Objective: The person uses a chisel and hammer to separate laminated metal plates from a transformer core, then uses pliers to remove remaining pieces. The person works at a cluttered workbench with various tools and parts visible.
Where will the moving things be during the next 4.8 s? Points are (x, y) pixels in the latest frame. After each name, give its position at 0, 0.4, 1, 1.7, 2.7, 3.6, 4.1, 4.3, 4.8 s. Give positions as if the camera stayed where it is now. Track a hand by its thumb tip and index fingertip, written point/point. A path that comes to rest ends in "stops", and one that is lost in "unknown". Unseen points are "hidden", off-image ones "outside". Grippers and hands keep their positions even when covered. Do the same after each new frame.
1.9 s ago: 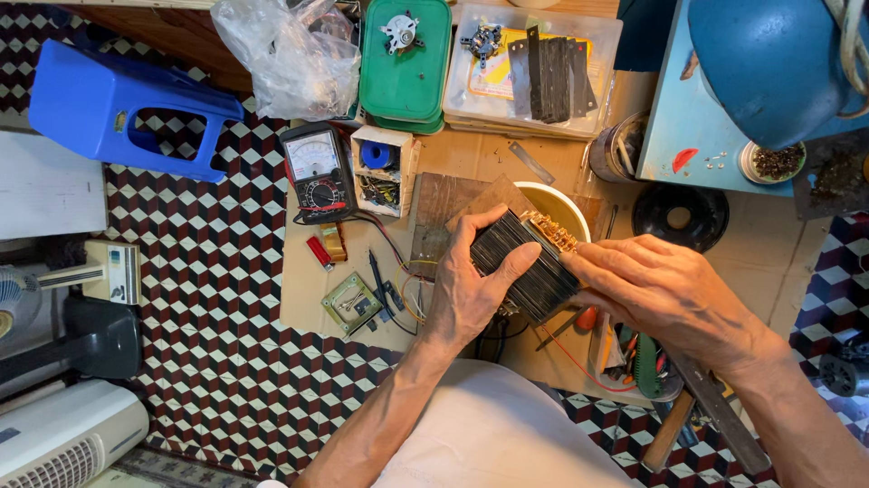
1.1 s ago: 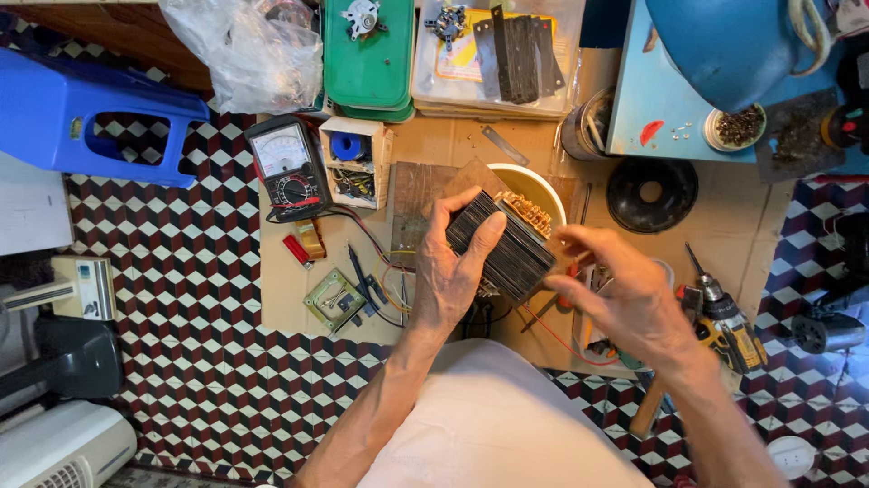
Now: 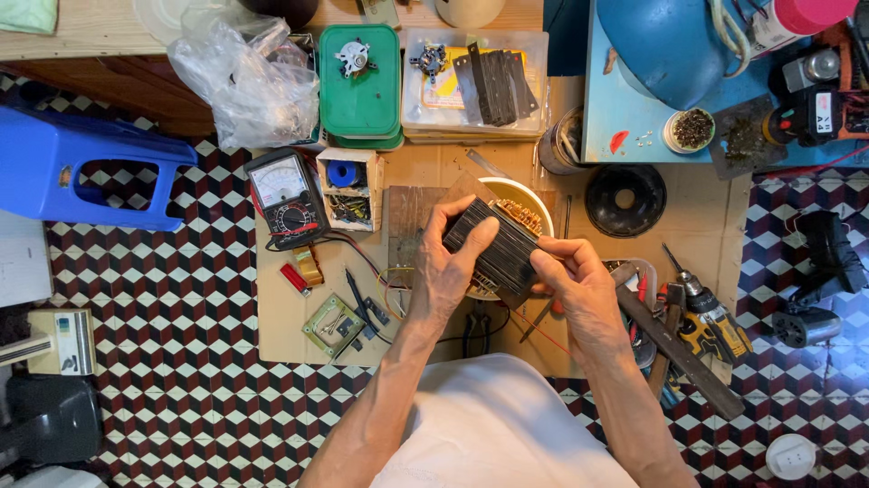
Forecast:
laminated transformer core with copper windings: (494, 251) (496, 252) (471, 258) (515, 241) stops
stack of dark metal lamination plates: (494, 87) (494, 87) (494, 87) (494, 87) (500, 72) (493, 63) (493, 48) (490, 43) (490, 56)
left hand: (491, 222)/(476, 202) (480, 216)/(477, 202) (387, 242)/(418, 210) (458, 138)/(457, 128) (494, 94)/(489, 87) (499, 134)/(497, 107) (502, 76)/(484, 69) (501, 57)/(486, 35) (498, 66)/(485, 39)
right hand: (540, 255)/(540, 244) (537, 254)/(538, 247) (411, 219)/(430, 133) (573, 196)/(571, 179) (507, 58)/(515, 69) (490, 85)/(511, 69) (494, 76)/(504, 48) (487, 72)/(502, 39) (479, 82)/(496, 55)

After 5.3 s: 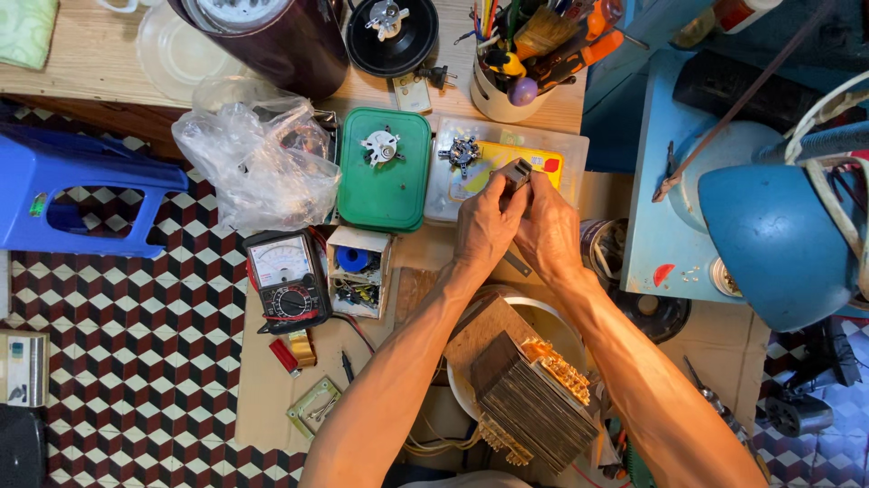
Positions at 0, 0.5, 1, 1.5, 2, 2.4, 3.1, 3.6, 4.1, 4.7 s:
stack of dark metal lamination plates: (515, 178) (483, 293) outside outside outside outside (377, 318) (431, 296) (425, 307) (422, 299)
left hand: (526, 188)/(517, 169) (490, 297)/(506, 275) outside outside outside outside (381, 326)/(375, 304) (433, 302)/(436, 286) (425, 317)/(415, 290) (416, 312)/(410, 298)
right hand: (509, 205)/(527, 187) (501, 327)/(516, 307) outside outside outside outside outside outside outside/(570, 480) outside/(555, 469)

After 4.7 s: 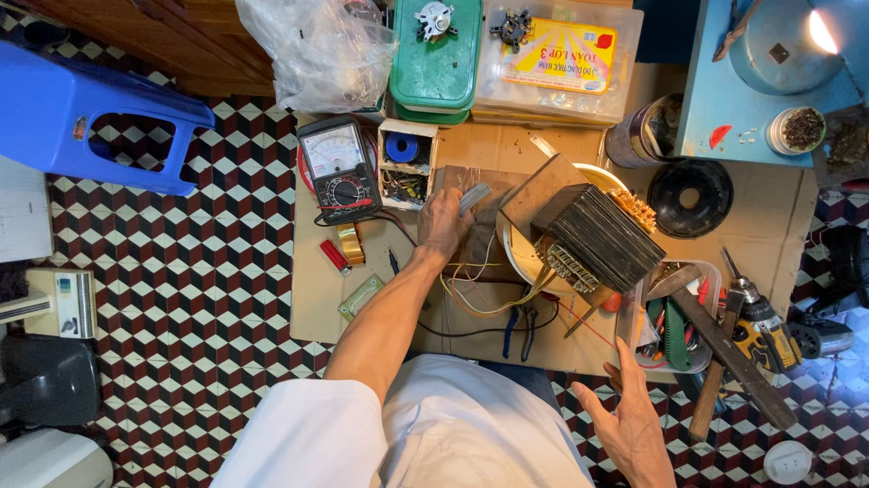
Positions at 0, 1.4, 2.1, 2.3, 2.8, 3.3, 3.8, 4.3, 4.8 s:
laminated transformer core with copper windings: (597, 239) (630, 241) (630, 234) (625, 244) (622, 242) (609, 248) (603, 253) (613, 244) (617, 240)
left hand: (466, 216)/(459, 201) (603, 227)/(643, 205) (616, 216)/(655, 199) (615, 231)/(653, 209) (610, 229)/(651, 208) (592, 233)/(636, 218) (591, 242)/(627, 231) (594, 231)/(631, 218) (597, 228)/(640, 207)
right hand: (576, 385)/(623, 341) (731, 312)/(728, 292) (646, 263)/(689, 227) (647, 268)/(688, 232) (645, 269)/(684, 233) (620, 277)/(665, 236) (597, 286)/(653, 240) (606, 284)/(670, 235) (610, 281)/(702, 219)

